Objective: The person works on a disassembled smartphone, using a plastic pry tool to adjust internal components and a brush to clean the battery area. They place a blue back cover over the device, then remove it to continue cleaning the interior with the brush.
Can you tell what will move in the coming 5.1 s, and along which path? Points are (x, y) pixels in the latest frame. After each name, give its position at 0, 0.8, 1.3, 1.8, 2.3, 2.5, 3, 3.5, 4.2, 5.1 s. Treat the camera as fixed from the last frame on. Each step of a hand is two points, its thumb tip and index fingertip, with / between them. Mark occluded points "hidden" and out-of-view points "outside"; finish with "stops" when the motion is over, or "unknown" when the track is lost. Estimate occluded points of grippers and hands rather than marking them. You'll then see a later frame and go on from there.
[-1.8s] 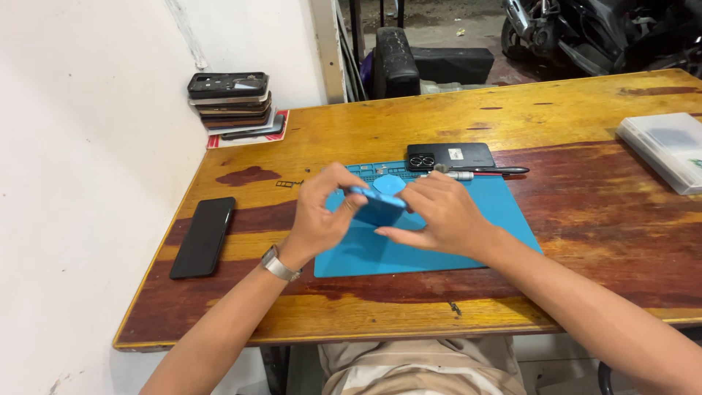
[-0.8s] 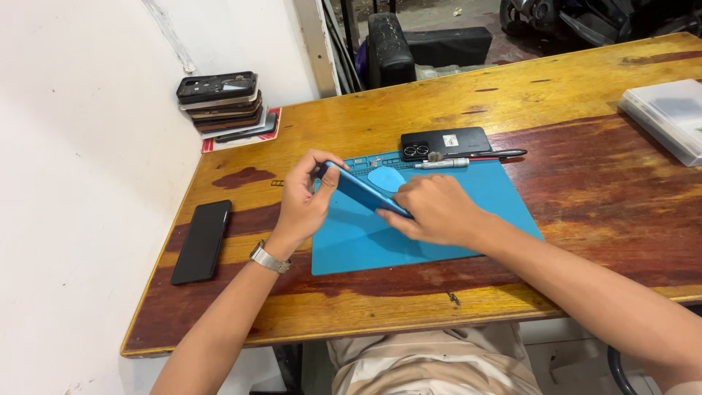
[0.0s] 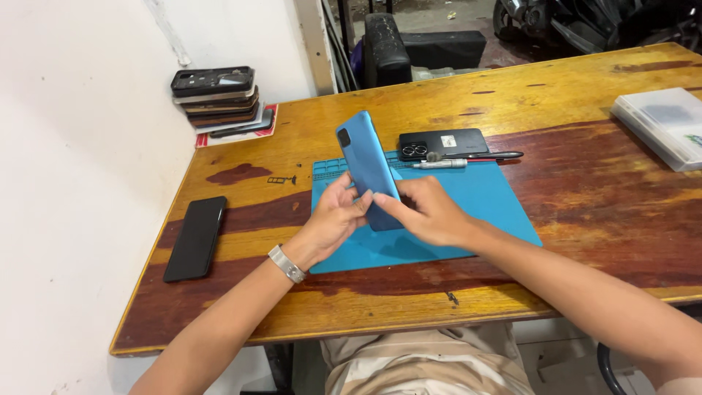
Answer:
blue smartphone: (370, 168) (360, 203) (366, 201) (372, 191) (364, 190) (368, 187) (466, 82) (534, 113) (541, 120) (534, 128)
black smartphone with dark screen: (196, 238) (196, 238) (196, 238) (196, 238) (196, 238) (196, 238) (196, 238) (206, 226) (214, 211) (217, 218)
left hand: (371, 193)/(374, 173) (356, 198)/(348, 185) (360, 197)/(349, 178) (370, 221)/(358, 164) (364, 201)/(355, 179) (363, 200)/(353, 165) (306, 186)/(278, 167) (242, 203)/(206, 190) (245, 177)/(221, 188) (236, 191)/(207, 198)
right hand: (380, 199)/(385, 206) (377, 224)/(411, 223) (384, 228)/(400, 205) (399, 209)/(391, 162) (395, 195)/(391, 171) (398, 204)/(394, 158) (462, 118)/(493, 77) (515, 130)/(565, 119) (524, 133)/(576, 134) (496, 118)/(526, 103)

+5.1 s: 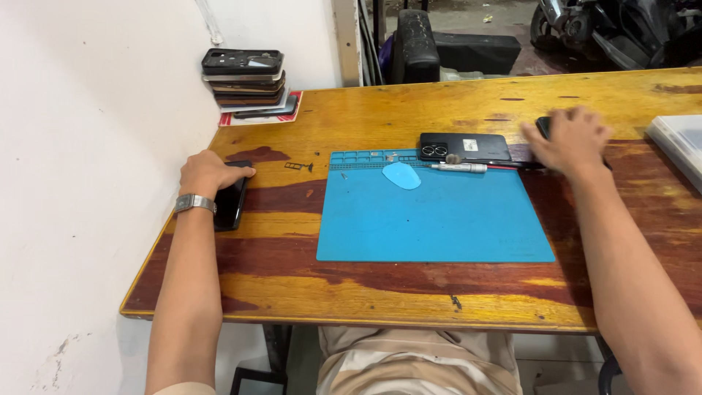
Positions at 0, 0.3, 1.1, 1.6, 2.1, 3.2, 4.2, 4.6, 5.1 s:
black smartphone body with white battery: (464, 149) (460, 148) (441, 136) (398, 203) (397, 212) (404, 214) (397, 209) stops
black phone back cover with white sticker: (464, 147) (460, 146) (441, 134) (397, 200) (396, 209) (416, 183) (428, 145) stops
silver precision screwdriver: (460, 167) (460, 167) (460, 167) hidden hidden hidden (438, 176) stops
left hand: (252, 174)/(224, 178) (265, 170)/(231, 168) (385, 207)/(369, 158) (378, 239)/(378, 180) (378, 240)/(375, 197) (372, 240)/(359, 175) (372, 239)/(359, 196) (374, 238)/(359, 193) (373, 236)/(362, 185)
right hand: (521, 125)/(554, 112) (468, 162)/(485, 132) (455, 169)/(465, 125) (421, 230)/(418, 177) (420, 237)/(421, 194) (437, 209)/(441, 171) (451, 189)/(446, 181) (452, 186)/(443, 174) (444, 177)/(445, 172)

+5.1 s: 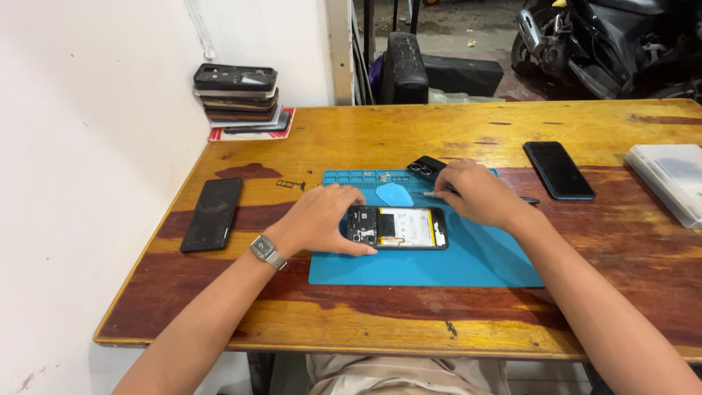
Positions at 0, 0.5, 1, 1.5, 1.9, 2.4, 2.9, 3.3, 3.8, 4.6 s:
black phone back cover with white sticker: (431, 170) (431, 170) (431, 170) (431, 170) (431, 170) (431, 170) (452, 172) (429, 176) stops
silver precision screwdriver: (434, 194) (431, 199) (444, 171) (443, 176) (447, 168) (442, 161) (477, 163) (468, 154) (457, 163) (444, 158)
left hand: (369, 256)/(358, 203) (370, 257)/(361, 208) (369, 257)/(360, 210) (364, 240)/(364, 189) (363, 251)/(353, 205) (363, 261)/(357, 219) (368, 261)/(363, 215) (370, 258)/(369, 209) (370, 258)/(369, 211) (370, 254)/(362, 213)
right hand: (440, 197)/(441, 192) (431, 200)/(433, 194) (433, 168)/(434, 163) (432, 178)/(434, 169) (442, 178)/(448, 167) (443, 166)/(449, 160) (465, 192)/(483, 169) (470, 164)/(472, 142) (448, 167)/(454, 160) (439, 166)/(447, 133)

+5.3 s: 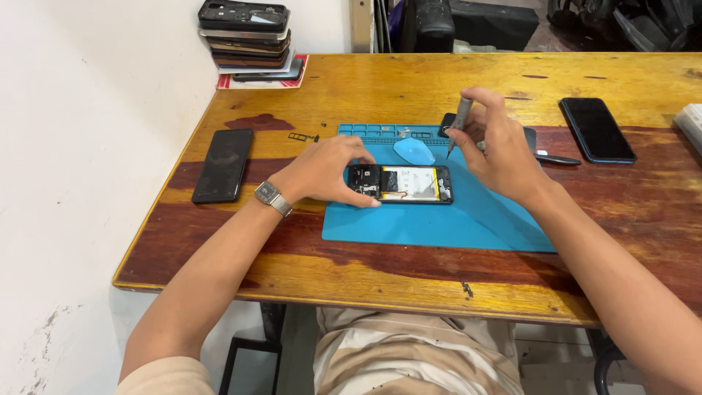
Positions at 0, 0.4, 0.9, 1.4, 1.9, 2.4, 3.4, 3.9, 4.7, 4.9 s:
left hand: (371, 209)/(367, 166) (377, 208)/(371, 162) (382, 209)/(375, 153) (389, 216)/(389, 169) (389, 209)/(387, 173) stops
right hand: (453, 134)/(468, 95) (448, 137)/(467, 98) (451, 139)/(468, 99) (456, 137)/(474, 101) (455, 136)/(478, 108) (456, 135)/(479, 106) (455, 135)/(482, 110) (456, 140)/(478, 112) (448, 136)/(476, 115) (448, 141)/(464, 114)

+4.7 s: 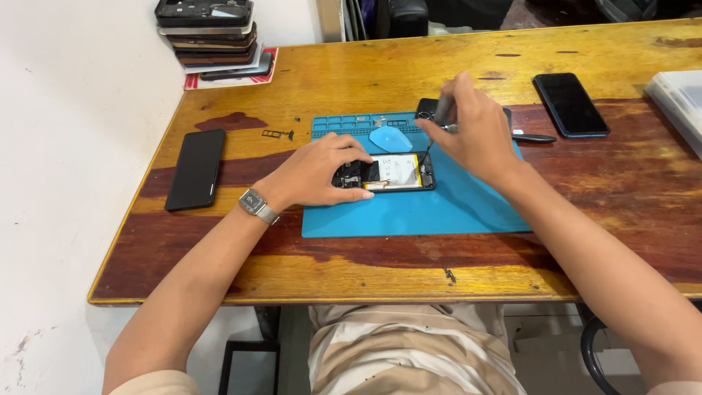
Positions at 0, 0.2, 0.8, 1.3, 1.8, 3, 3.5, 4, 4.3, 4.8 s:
left hand: (368, 200)/(366, 164) (368, 200)/(367, 165) (369, 201)/(368, 166) (369, 201)/(369, 165) (369, 202)/(370, 166) (367, 200)/(368, 164) (413, 198)/(404, 145) (407, 196)/(399, 152) stops

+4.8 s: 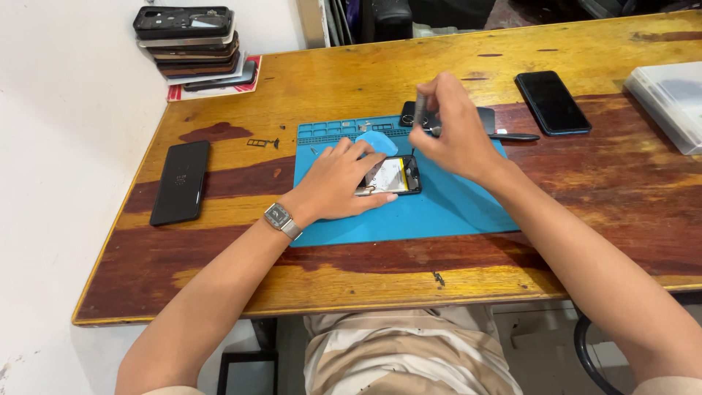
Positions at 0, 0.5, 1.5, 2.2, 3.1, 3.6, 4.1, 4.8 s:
right hand: (411, 122)/(423, 91) (406, 131)/(417, 92) (402, 129)/(408, 94) (399, 127)/(420, 92) (406, 123)/(426, 95) (405, 121)/(420, 94) (401, 128)/(415, 98) (402, 126)/(410, 100)

